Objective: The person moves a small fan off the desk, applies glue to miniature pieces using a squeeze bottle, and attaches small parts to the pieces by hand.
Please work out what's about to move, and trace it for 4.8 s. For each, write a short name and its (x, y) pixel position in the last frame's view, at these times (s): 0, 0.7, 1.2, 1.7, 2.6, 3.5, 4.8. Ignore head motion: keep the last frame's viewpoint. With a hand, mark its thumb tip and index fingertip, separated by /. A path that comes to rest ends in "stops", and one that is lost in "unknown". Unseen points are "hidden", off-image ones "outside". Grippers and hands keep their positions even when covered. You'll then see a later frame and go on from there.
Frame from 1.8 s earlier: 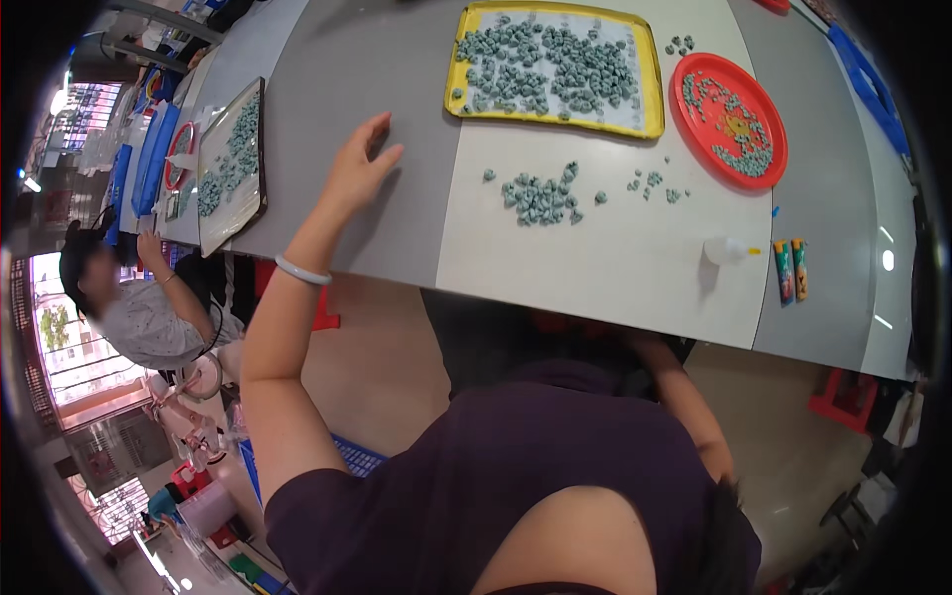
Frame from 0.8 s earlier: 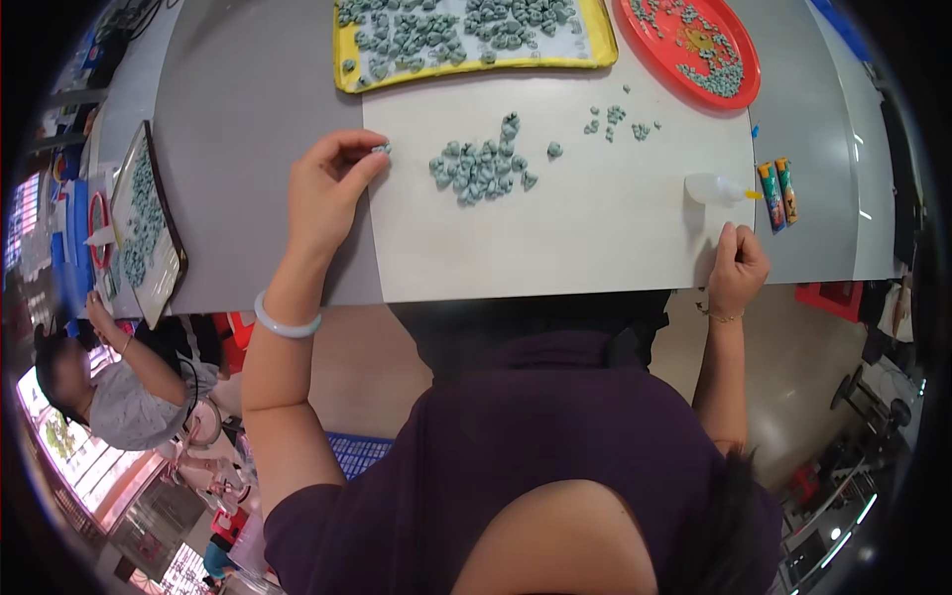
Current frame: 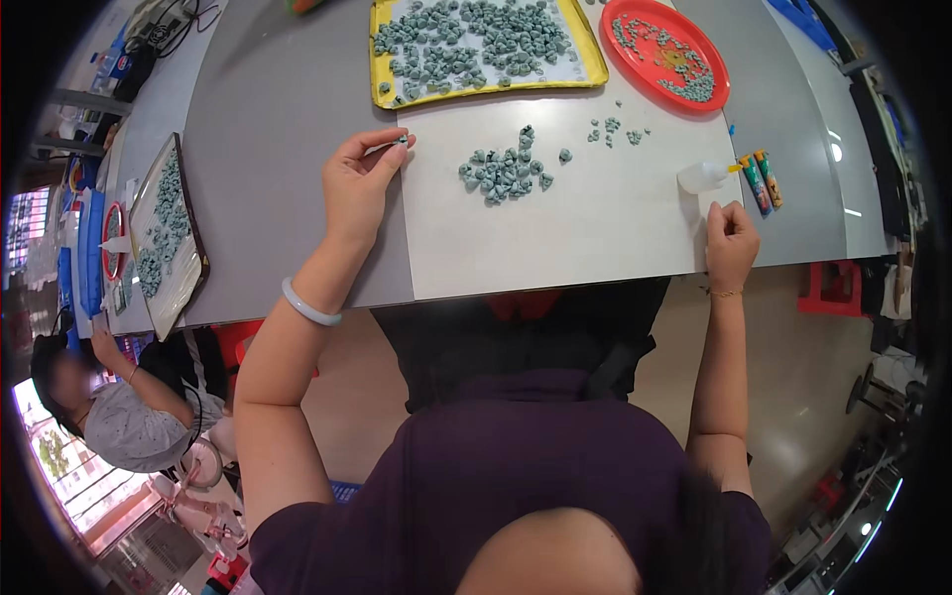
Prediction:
white squeeze glue bottle with yellow nozzle: (702, 177) (629, 216) (584, 210) (584, 216) (625, 220) (623, 224) (702, 170)
teal miniature piece: (403, 140) (509, 223) (549, 246) (543, 240) (531, 228) stops
left hand: (400, 147)/(399, 132) (513, 234)/(514, 203) (533, 252)/(545, 219) (539, 255)/(544, 230) (519, 238)/(519, 213) stops
right hand: (715, 207)/(723, 226) (619, 225)/(610, 192) (547, 233)/(559, 206) (544, 240)/(559, 217) (616, 221)/(613, 193) (629, 217)/(612, 195) (675, 170)/(693, 155)

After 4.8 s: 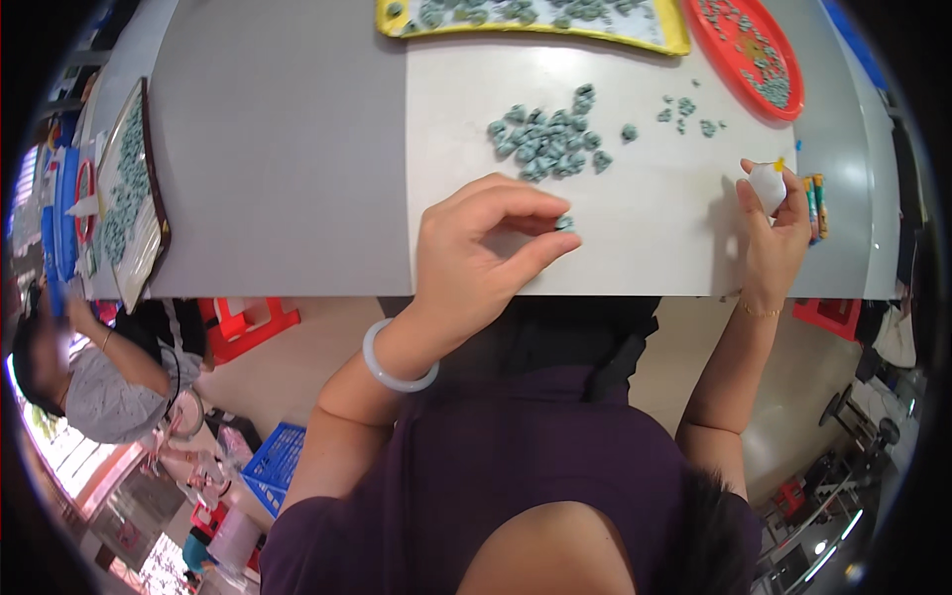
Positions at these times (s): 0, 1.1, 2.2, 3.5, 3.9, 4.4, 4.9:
white squeeze glue bottle with yellow nozzle: (766, 186) (774, 208) stops
left hand: (567, 241)/(560, 212) (560, 246)/(553, 217) (541, 245)/(543, 213) (559, 245)/(551, 217) (605, 240)/(591, 222) (559, 247)/(556, 218) (572, 251)/(570, 222)
right hand: (741, 180)/(762, 167) (656, 191)/(657, 189) (704, 202)/(707, 196) (637, 202)/(645, 190) (668, 194)/(661, 184) (663, 200)/(664, 195) (657, 203)/(655, 196)

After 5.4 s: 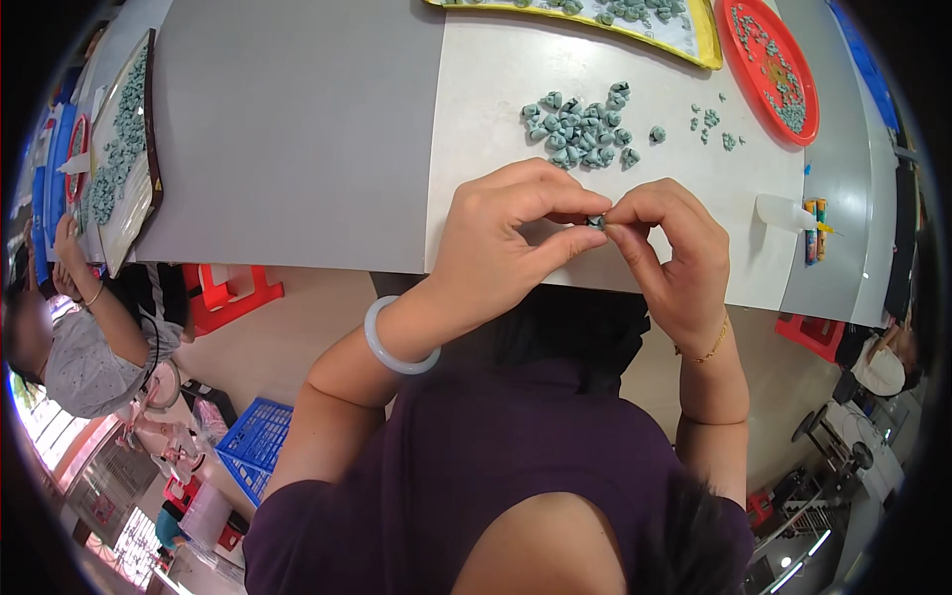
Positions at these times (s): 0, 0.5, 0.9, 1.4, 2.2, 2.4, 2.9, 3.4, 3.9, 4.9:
white squeeze glue bottle with yellow nozzle: (782, 213) (782, 213) (782, 213) (782, 213) (782, 213) (782, 213) (782, 213) (782, 213) (782, 213) (669, 220)
teal miniature piece: (595, 222) (596, 227) (596, 230) (583, 249) hidden hidden hidden hidden hidden hidden
teal miniature piece: hidden hidden hidden hidden hidden hidden hidden hidden (533, 117) (575, 209)
left hand: (598, 236)/(601, 208) (586, 244)/(594, 214) (577, 231)/(592, 216) (566, 236)/(570, 171) (333, 460)/(338, 457) (319, 464)/(323, 461) (254, 443)/(256, 441) (385, 401)/(379, 402) (527, 132)/(536, 109) (577, 228)/(586, 193)
right hand: (616, 223)/(622, 220) (597, 237)/(606, 210) (594, 242)/(607, 225) (570, 264)/(590, 233) (772, 66)/(776, 59) (764, 59)/(779, 54) (769, 60)/(790, 61) (744, 186)/(760, 161) (772, 228)/(810, 226) (641, 239)/(659, 196)

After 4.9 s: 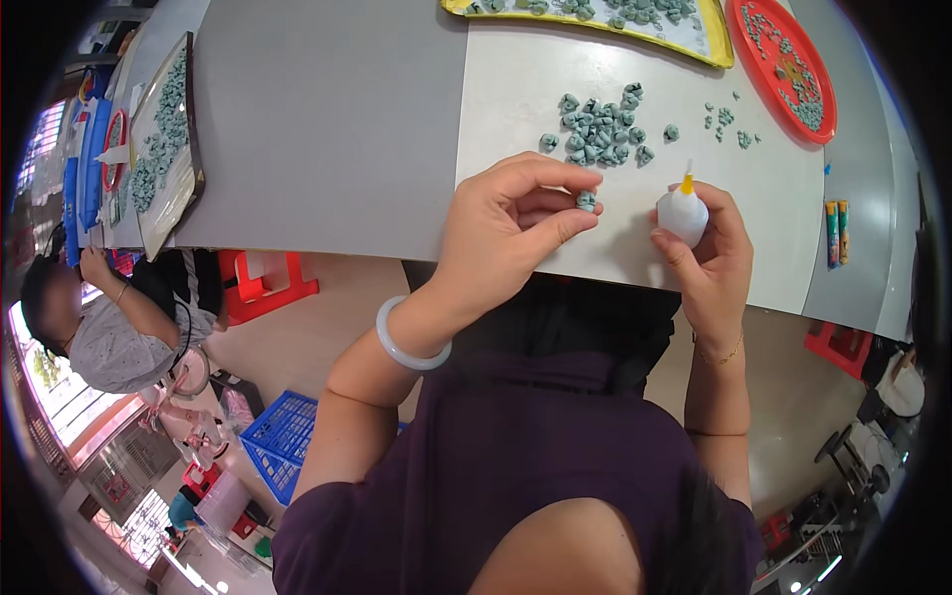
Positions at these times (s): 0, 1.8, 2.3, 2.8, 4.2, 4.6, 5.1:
white squeeze glue bottle with yellow nozzle: (683, 214) (705, 228) (720, 220) (786, 207) stops
right hand: (655, 233)/(671, 191) (711, 227)/(710, 200) (720, 221)/(730, 193) (788, 225)/(818, 223) (682, 197)/(687, 189) (684, 203)/(683, 193) (685, 210)/(682, 198)

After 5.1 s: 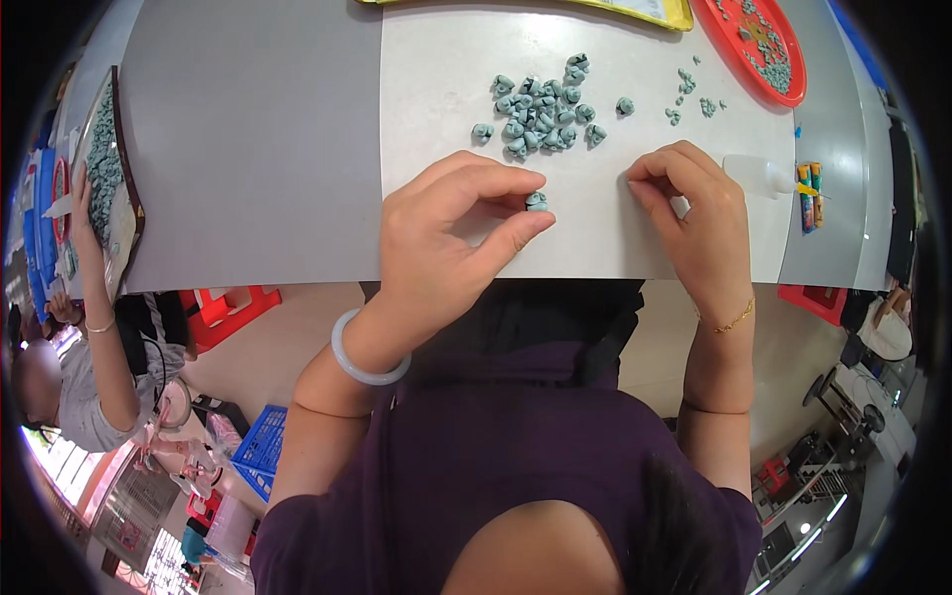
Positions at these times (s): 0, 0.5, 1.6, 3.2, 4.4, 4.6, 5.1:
teal miniature piece: (535, 201) (534, 203) (539, 207) (545, 221) (541, 222) (530, 222) (773, 29)
tiny teal part: (628, 178) (632, 198) (582, 205) hidden hidden hidden hidden
left hand: (540, 215)/(536, 182) (539, 217)/(534, 183) (532, 225)/(540, 191) (519, 227)/(535, 202) (505, 217)/(526, 205) (510, 223)/(516, 198) (472, 160)/(480, 125)
right hand: (649, 188)/(645, 176) (665, 215)/(664, 208) (606, 204)/(602, 196) (538, 230)/(558, 211) (542, 229)/(546, 206) (533, 240)/(538, 214) (761, 41)/(742, 22)

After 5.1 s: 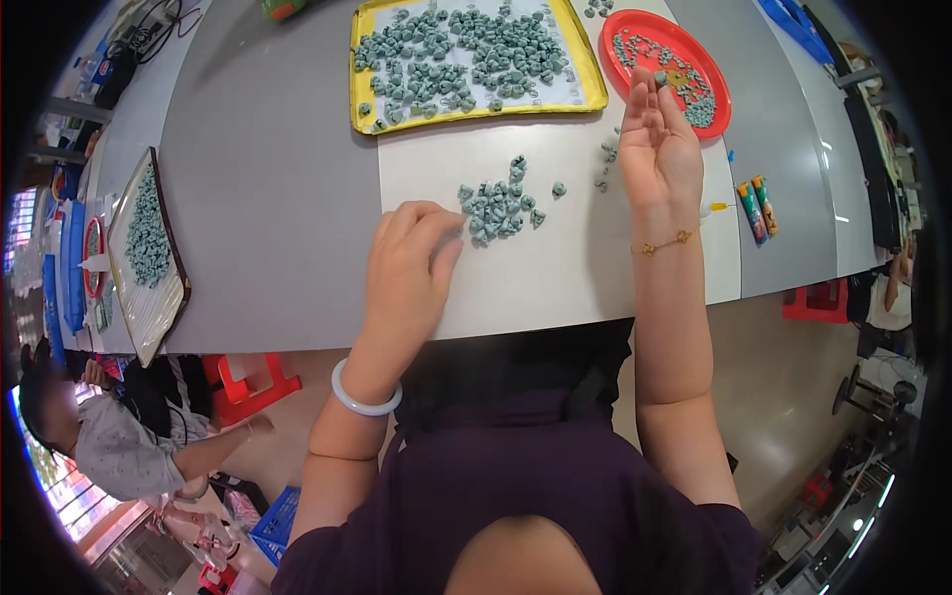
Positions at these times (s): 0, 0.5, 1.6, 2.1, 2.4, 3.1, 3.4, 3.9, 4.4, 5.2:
white squeeze glue bottle with yellow nozzle: (702, 210) (702, 210) (702, 210) (702, 210) (702, 210) (690, 206) (635, 248) (599, 264) (599, 263) (704, 206)
teal miniature piece: (660, 79) hidden (599, 45) (452, 169) (452, 171) hidden hidden hidden hidden hidden
teal miniature piece: (460, 231) hidden hidden (452, 246) (454, 248) (488, 266) (494, 266) stops
left hand: (454, 247)/(456, 221) (449, 255)/(447, 245) (446, 256)/(448, 247) (452, 253)/(453, 242) (455, 255)/(456, 241) (489, 279)/(486, 253) (501, 277)/(494, 253) stops
right hand: (664, 90)/(648, 79) (537, 66)/(543, 50) (619, 40)/(621, 26) (537, 78)/(531, 64) (470, 164)/(458, 151) (691, 204)/(705, 180) (619, 259)/(624, 221) (614, 261)/(599, 247) (615, 258)/(599, 246) (685, 206)/(703, 188)

